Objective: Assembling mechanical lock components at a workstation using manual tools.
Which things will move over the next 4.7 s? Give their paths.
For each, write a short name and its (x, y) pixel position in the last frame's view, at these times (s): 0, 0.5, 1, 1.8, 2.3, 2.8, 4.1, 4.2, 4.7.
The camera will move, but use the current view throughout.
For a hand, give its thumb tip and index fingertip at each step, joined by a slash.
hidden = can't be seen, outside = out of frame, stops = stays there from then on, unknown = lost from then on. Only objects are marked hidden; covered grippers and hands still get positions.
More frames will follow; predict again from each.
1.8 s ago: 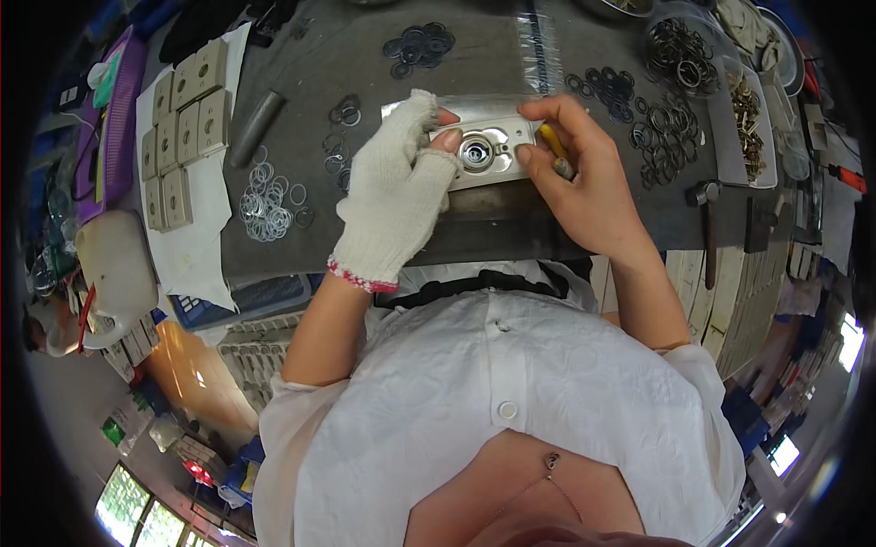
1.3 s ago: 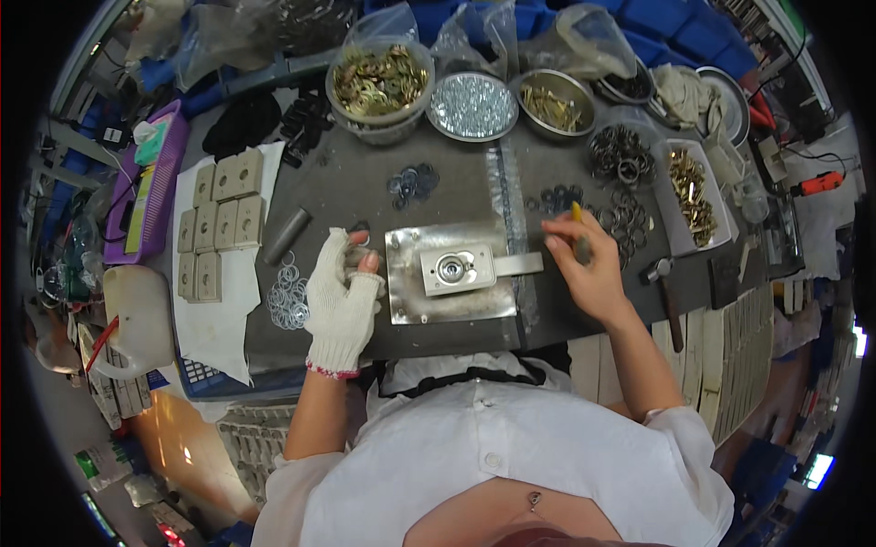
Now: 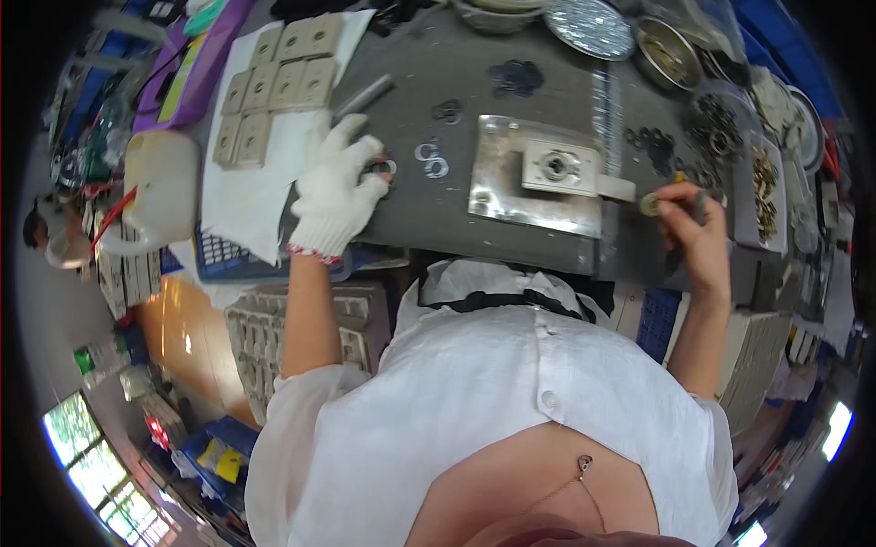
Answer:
yellow-handled circlip pliers: (691, 216) (635, 224) (661, 233) (576, 164) (578, 171) (585, 180) (622, 140) stops
lock handle assembly with plate and lever: (568, 171) (568, 171) (568, 171) (568, 171) (550, 170) (555, 169) (559, 170) stops
brass washer with square hole: (650, 204) (622, 220) (600, 203) (545, 166) (545, 172) (545, 169) (547, 164) stops
thin silver ring washer: (385, 168) (414, 157) (535, 162) hidden hidden hidden hidden hidden hidden
left hand: (375, 179)/(373, 159) (410, 167)/(416, 149) (525, 154)/(516, 146) (372, 151)/(373, 130) (533, 163)/(532, 139) (538, 158)/(545, 147) (550, 167)/(554, 143) (549, 173)/(553, 141) (548, 180)/(553, 150)
right hand: (660, 203)/(654, 191) (626, 236)/(620, 208) (641, 235)/(644, 225) (574, 180)/(561, 172) (579, 195)/(567, 184) (563, 207)/(557, 178) (613, 105)/(597, 87) (622, 94)/(603, 75) (625, 96)/(610, 74)

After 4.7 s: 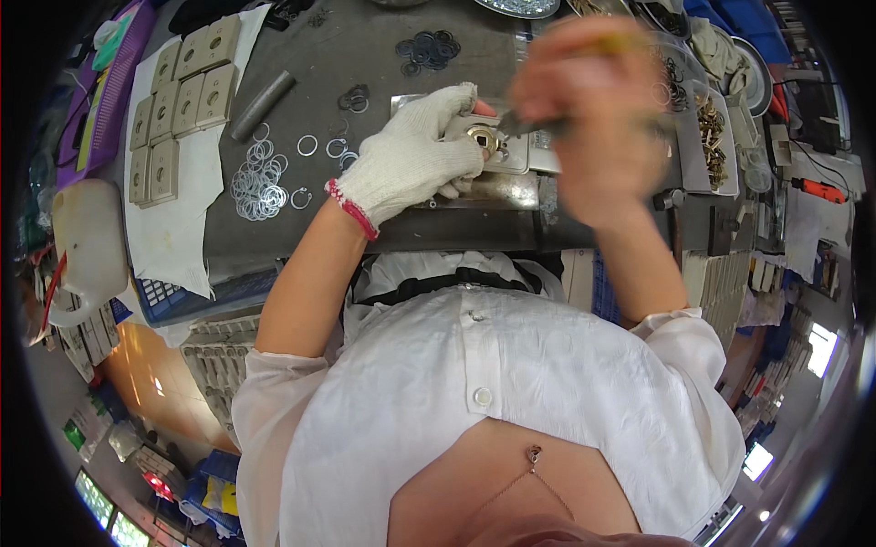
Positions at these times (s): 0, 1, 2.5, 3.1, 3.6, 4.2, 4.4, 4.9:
yellow-handled circlip pliers: (561, 109) (592, 179) (688, 199) (752, 222) (667, 198) (675, 220) (685, 237) (677, 204)
lock handle assembly with plate and lever: (495, 146) (486, 143) (482, 136) (482, 136) (482, 136) (482, 136) (482, 136) (482, 124)
brass washer with square hole: (482, 141) (475, 139) hidden hidden hidden (459, 126) (459, 126) (460, 112)
steel cylindrical punch: (263, 107) (263, 107) (491, 99) (474, 103) (478, 103) (326, 42) (314, 67) (297, 56)
wooden-handled hammer: (676, 222) (676, 222) (684, 130) (773, 202) (645, 95) (667, 199) (674, 226) (678, 234)
left hand: (479, 158)/(483, 123) (486, 150)/(483, 119) (470, 135)/(485, 81) (456, 138)/(468, 83) (468, 138)/(477, 86) (341, 61)/(306, 28) (319, 84)/(293, 59) (460, 139)/(467, 99)
right hand: (564, 57)/(545, 33) (571, 180)/(587, 148) (655, 154)/(707, 116) (700, 155)/(771, 93) (618, 156)/(655, 95) (657, 216)/(672, 189) (671, 237)/(681, 217) (725, 213)/(701, 156)

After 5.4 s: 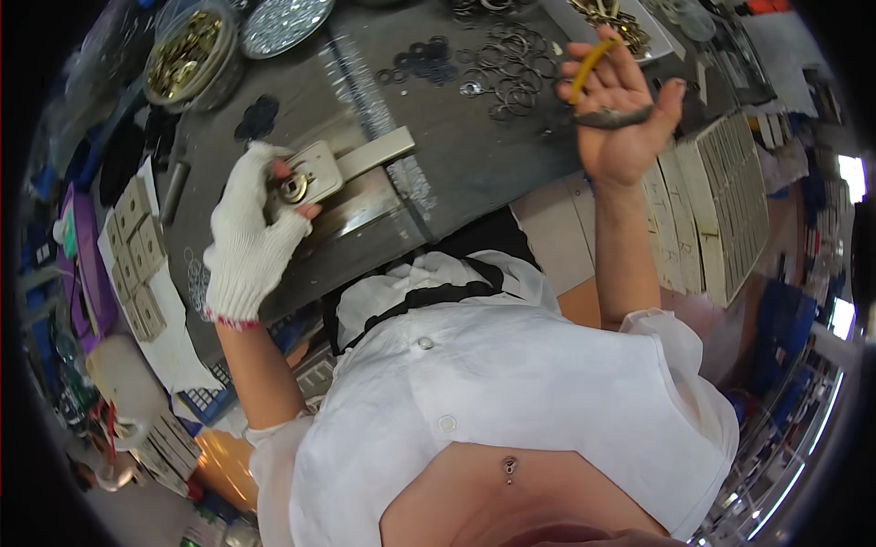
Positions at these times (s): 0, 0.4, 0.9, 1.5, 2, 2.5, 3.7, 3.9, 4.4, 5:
yellow-handled circlip pliers: (589, 101) (554, 94) (578, 82) (516, 129) (541, 125) (566, 108) (529, 136) (517, 137) (496, 163) (274, 177)
brass washer with square hole: (293, 186) (298, 179) (298, 179) (298, 179) (298, 179) (298, 179) (298, 179) (298, 179) (298, 179) (336, 155)
metal circlip: hidden hidden hidden hidden hidden (516, 151) (467, 163) (461, 165) (391, 174) (247, 207)
left hand: (312, 217)/(290, 163) (259, 215)/(229, 182) (257, 279)/(232, 262) (283, 296)/(266, 289) (471, 251)/(459, 221) (466, 234)/(450, 208) (478, 232)/(451, 181) (480, 232)/(454, 178) (269, 228)/(256, 188) (317, 173)/(309, 134)
right hand: (680, 85)/(605, 30) (630, 68)/(568, 33) (642, 51)/(616, 21) (606, 74)/(478, 47) (613, 68)/(543, 41) (613, 59)/(550, 36) (607, 108)/(544, 51) (614, 95)/(527, 50) (531, 133)/(466, 99) (267, 158)/(230, 131)

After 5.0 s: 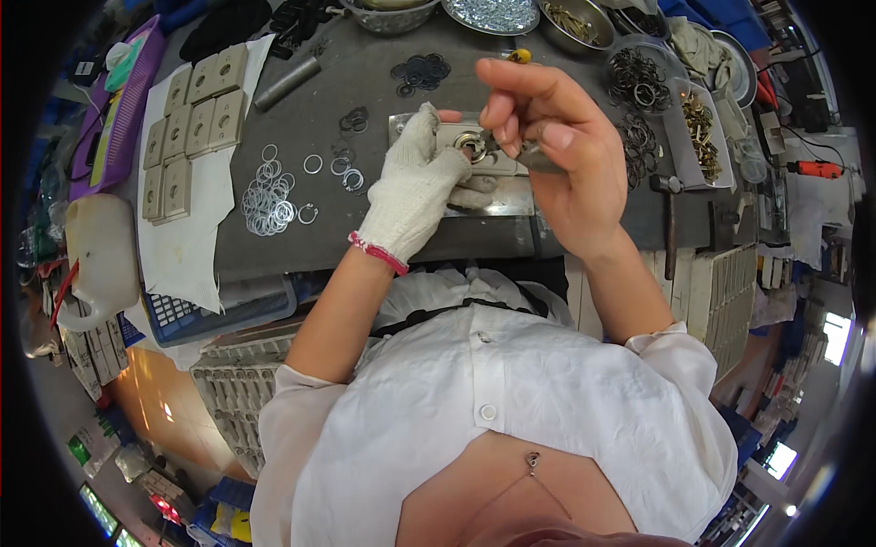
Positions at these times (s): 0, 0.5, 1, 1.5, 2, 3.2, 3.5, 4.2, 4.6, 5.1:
yellow-handled circlip pliers: (526, 139) (517, 122) (572, 141) (548, 95) (512, 86) (512, 90) (579, 114) (602, 148) (603, 123) (454, 235)
lock handle assembly with plate and lever: (479, 150) (484, 160) (487, 157) (488, 161) (490, 161) (483, 156) (503, 161) (480, 191) (487, 169) (347, 209)
brass washer with square hole: (469, 146) (469, 158) (471, 151) (467, 159) (465, 159) (464, 151) (461, 155) (453, 164) (448, 170) hidden
metal circlip: (472, 144) (470, 152) (471, 150) (467, 156) (466, 156) (466, 149) (463, 154) (456, 166) (451, 173) hidden
left hand: (465, 153)/(459, 115) (463, 158)/(464, 126) (456, 152)/(461, 122) (460, 151)/(467, 127) (465, 148)/(456, 121) (479, 173)/(461, 126) (487, 187)/(486, 120) (477, 187)/(444, 144) (468, 213)/(443, 142) (364, 217)/(316, 171)
right hand: (560, 127)/(482, 72) (584, 108)/(503, 54) (677, 149)/(577, 131) (622, 53)/(573, 86) (577, 27)/(516, 56) (560, 48)/(506, 81) (550, 114)/(555, 109) (556, 116)/(560, 137) (578, 104)/(565, 129) (409, 253)/(421, 226)

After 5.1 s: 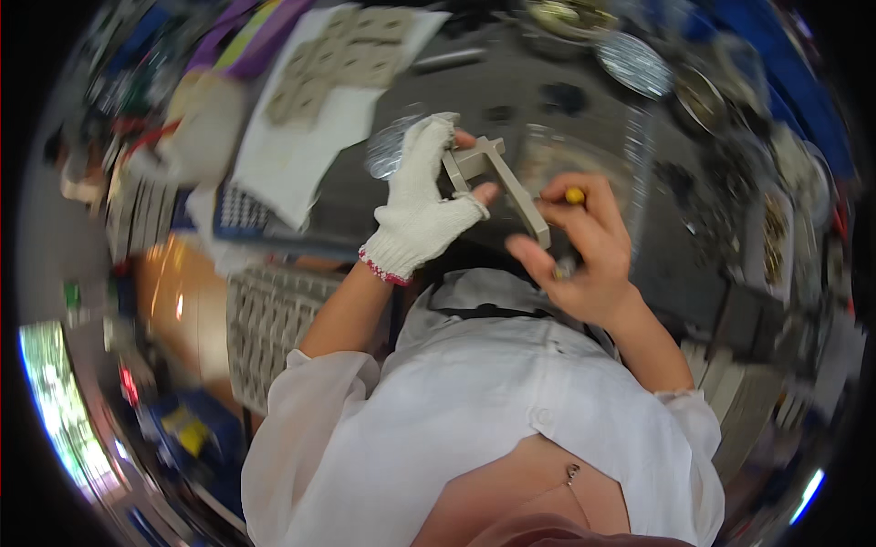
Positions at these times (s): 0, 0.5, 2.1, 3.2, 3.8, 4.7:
yellow-handled circlip pliers: (568, 232) (510, 213) (538, 255) (660, 162) (666, 152) (640, 193)
lock handle assembly with plate and lever: (486, 175) (266, 393) hidden hidden hidden hidden
beige lever handle: hidden hidden (200, 251) (616, 201) (617, 198) (599, 192)
left hand: (488, 192)/(463, 136) (275, 388)/(253, 395) (197, 298)/(207, 279) (561, 187)/(595, 155) (573, 195)/(576, 165) (584, 188)/(588, 165)
right hand: (524, 233)/(544, 214) (486, 223)/(474, 211) (504, 265)/(507, 242) (652, 180)/(656, 164) (652, 176)/(664, 167) (611, 202)/(624, 199)

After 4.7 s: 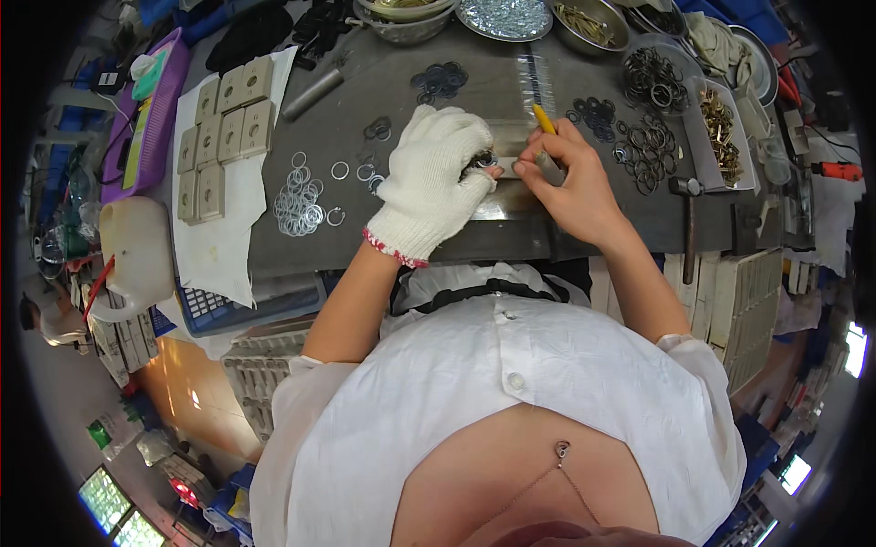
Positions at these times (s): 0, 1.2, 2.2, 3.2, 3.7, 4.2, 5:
yellow-handled circlip pliers: (546, 148) (546, 143) (510, 127) (514, 127) (519, 121) (524, 121) (682, 198)
beige lever handle: (501, 167) (524, 153) (499, 156) (495, 161) (505, 161) stops
beige rectangular lock plate: (188, 196) (188, 196) (223, 197) (440, 166) (435, 174) (437, 174) (581, 219)
left hand: (484, 169)/(479, 144) (205, 209)/(182, 206) (217, 201)/(213, 179) (424, 153)/(437, 125) (421, 160)/(439, 129) (424, 160)/(444, 129) (591, 202)/(582, 177)
right hand: (518, 170)/(532, 161) (527, 159)/(523, 140) (503, 169)/(504, 145) (489, 184)/(488, 146) (515, 86)/(490, 67) (522, 80)/(494, 53) (729, 192)/(703, 163)

